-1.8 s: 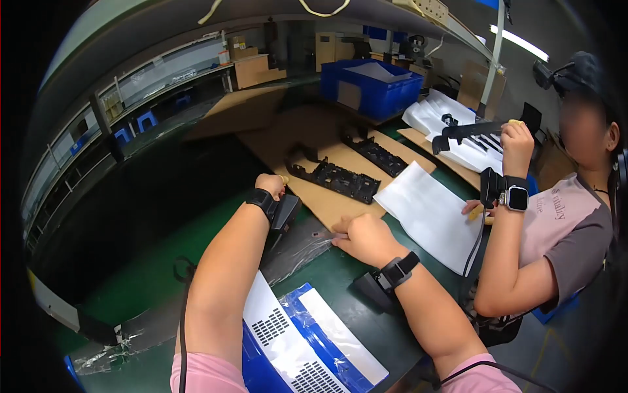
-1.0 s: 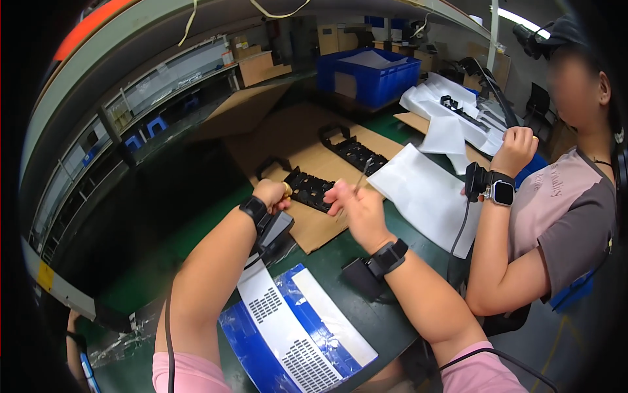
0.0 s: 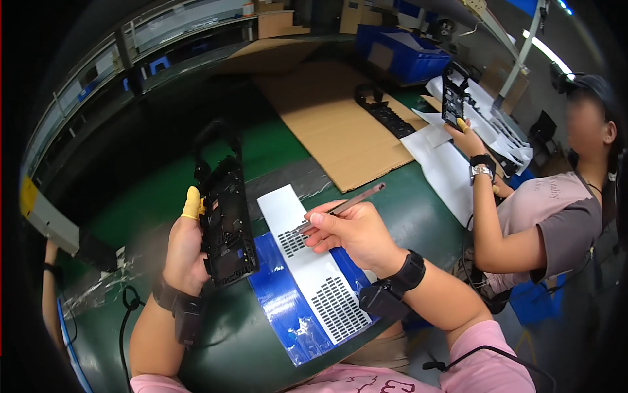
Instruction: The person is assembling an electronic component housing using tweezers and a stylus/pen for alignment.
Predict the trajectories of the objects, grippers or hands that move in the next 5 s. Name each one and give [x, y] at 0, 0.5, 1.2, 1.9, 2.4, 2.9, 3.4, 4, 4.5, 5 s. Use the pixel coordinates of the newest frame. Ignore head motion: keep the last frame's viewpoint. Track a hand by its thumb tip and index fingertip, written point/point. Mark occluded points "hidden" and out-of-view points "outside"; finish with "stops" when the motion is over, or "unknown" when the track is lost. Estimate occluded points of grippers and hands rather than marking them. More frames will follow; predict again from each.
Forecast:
metal tweezers: [339, 207] [349, 214] [350, 213] [353, 209] [313, 222] [315, 227] [305, 230] [312, 225] [339, 206] [340, 213]
black plastic housing: [226, 208] [239, 211] [252, 212] [247, 208] [240, 213] [247, 220] [241, 225] [250, 221] [206, 198] [210, 206]
left hand: [199, 191]/[218, 197] [214, 195]/[235, 188] [226, 206]/[237, 192] [226, 207]/[237, 191] [227, 209]/[238, 190] [226, 208]/[242, 190] [225, 213]/[238, 193] [264, 253]/[241, 197] [217, 214]/[201, 172] [192, 195]/[207, 177]
right hand: [319, 216]/[311, 215] [328, 217]/[328, 220] [329, 218]/[332, 214] [331, 215]/[333, 210] [286, 236]/[287, 217] [294, 238]/[295, 216] [292, 236]/[291, 216] [293, 236]/[293, 215] [321, 212]/[324, 204] [323, 218]/[323, 209]

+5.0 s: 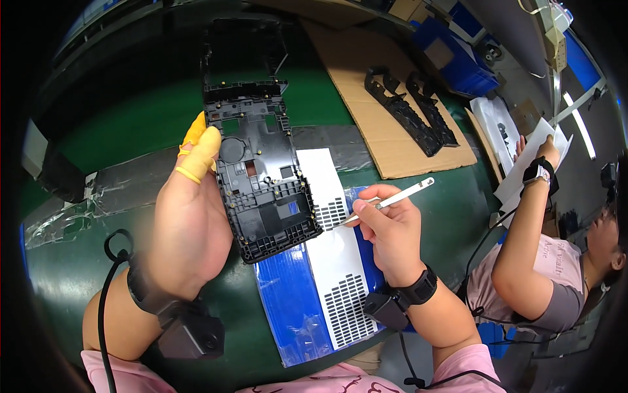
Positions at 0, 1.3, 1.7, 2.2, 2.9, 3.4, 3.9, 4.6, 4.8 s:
metal tweezers: [381, 204] [366, 200] [365, 200] [369, 202] [370, 204] [368, 206] stops
black plastic housing: [257, 154] [297, 195] [295, 194] [297, 196] [297, 199] stops
left hand: [213, 126]/[241, 106] [258, 175]/[279, 150] [257, 174]/[281, 148] [259, 180]/[282, 154] [268, 197]/[283, 161] [268, 197]/[282, 162] [268, 200]/[283, 164] [269, 201]/[280, 164] [265, 200]/[281, 159]
right hand: [359, 204]/[362, 193] [339, 201]/[345, 173] [335, 201]/[342, 174] [337, 206]/[343, 179] [335, 207]/[341, 182] stops

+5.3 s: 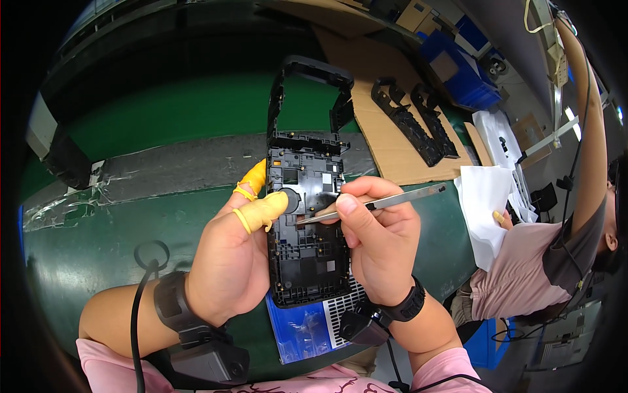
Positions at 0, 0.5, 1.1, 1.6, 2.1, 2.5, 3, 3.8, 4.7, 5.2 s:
metal tweezers: [373, 205] [373, 205] [375, 204] [376, 202] [374, 200] [375, 199] [372, 194] [400, 165] [413, 164] [421, 165]
black plastic housing: [407, 125] [407, 125] [407, 125] [407, 125] [407, 125] [407, 125] [407, 125] [407, 125] [395, 123] [362, 105]
left hand: [280, 194]/[296, 158] [284, 191]/[296, 163] [287, 192]/[298, 163] [288, 193]/[300, 161] [286, 189]/[298, 156] [287, 190]/[302, 156] [277, 189]/[290, 157] [231, 79]/[225, 71] [367, 99]/[358, 98] [341, 81]/[343, 77]
right hand: [343, 203]/[346, 185] [344, 202]/[347, 185] [347, 200]/[347, 185] [352, 196]/[351, 183] [349, 196]/[347, 182] [348, 196]/[347, 182] [349, 190]/[346, 179] [391, 153]/[388, 155] [424, 157]/[419, 158] [415, 157]/[411, 162]

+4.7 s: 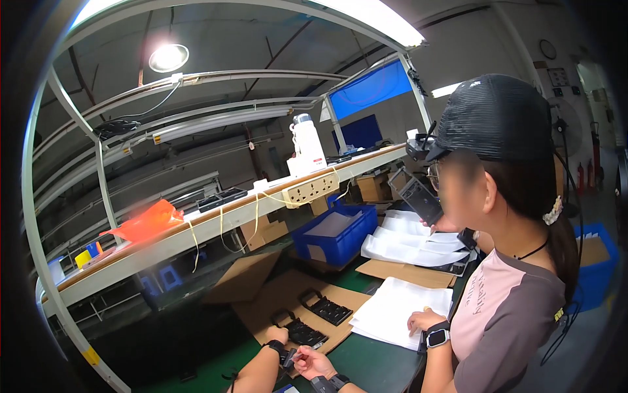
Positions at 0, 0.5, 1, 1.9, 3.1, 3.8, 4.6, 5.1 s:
metal tweezers: [297, 358] [288, 360] [278, 387] [276, 390] outside [259, 384] outside outside
black plastic housing: [300, 332] [255, 349] [207, 386] [209, 387] [208, 392] [200, 385] [191, 383] [212, 392]
left hand: [281, 330]/[278, 332] [248, 340]/[248, 337] [196, 381]/[201, 374] [207, 385]/[210, 378] outside/[217, 384] outside/[198, 377] [180, 382]/[186, 374] [209, 390]/[222, 384]
right hand: [302, 349]/[298, 352] [280, 360]/[281, 363] outside/[267, 392] outside/[269, 391] outside [254, 383]/[255, 378] outside outside/[235, 391]

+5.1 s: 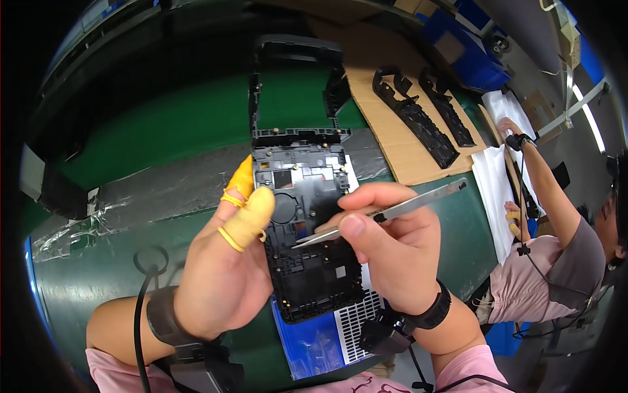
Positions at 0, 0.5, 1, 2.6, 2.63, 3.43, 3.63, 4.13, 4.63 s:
metal tweezers: [381, 216] [393, 224] [391, 223] [449, 184] [450, 181] [420, 200] [425, 212] [421, 211] [436, 187]
black plastic housing: [306, 204] hidden hidden hidden hidden hidden hidden [162, 95] [162, 95]
black plastic housing: [417, 120] [417, 120] [417, 120] [402, 119] [399, 116] [251, 125] [268, 129] [292, 159] [320, 181]
right hand: [346, 226]/[349, 197] [365, 224]/[365, 202] [366, 219]/[365, 198] [443, 184]/[436, 183] [442, 181]/[436, 180] [390, 201]/[389, 199] [398, 209]/[401, 202] [396, 208]/[398, 201] [404, 187]/[397, 175]

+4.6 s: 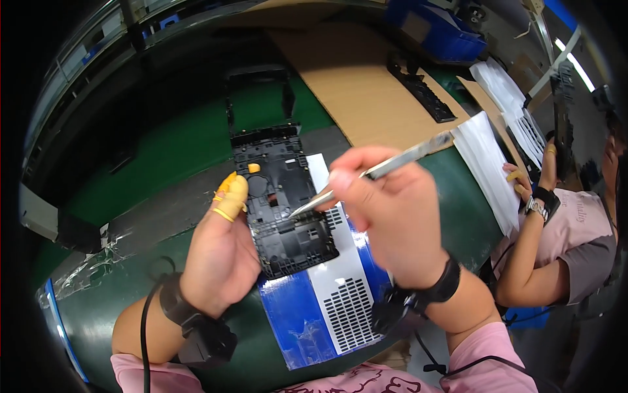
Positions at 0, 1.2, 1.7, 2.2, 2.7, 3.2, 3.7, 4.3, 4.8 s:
metal tweezers: [373, 174] [354, 215] [355, 214] [388, 197] [389, 199] [387, 200] [366, 177] [368, 197] [368, 199]
black plastic housing: [279, 187] [288, 201] [289, 200] [253, 170] [272, 173] [272, 173] [289, 191] [298, 197] hidden
left hand: [238, 179]/[267, 170] [240, 187]/[278, 174] [261, 203]/[276, 176] [241, 197]/[226, 142] [260, 218]/[248, 149] [259, 228]/[248, 153] [275, 258]/[275, 170] [289, 269]/[279, 177] unknown
right hand: [336, 180]/[333, 170] [327, 220]/[326, 203] [324, 220]/[326, 203] [364, 199]/[364, 193] [359, 205]/[359, 196] [360, 204]/[358, 195] [334, 179]/[333, 161] [339, 200]/[337, 177] [336, 200]/[337, 178]

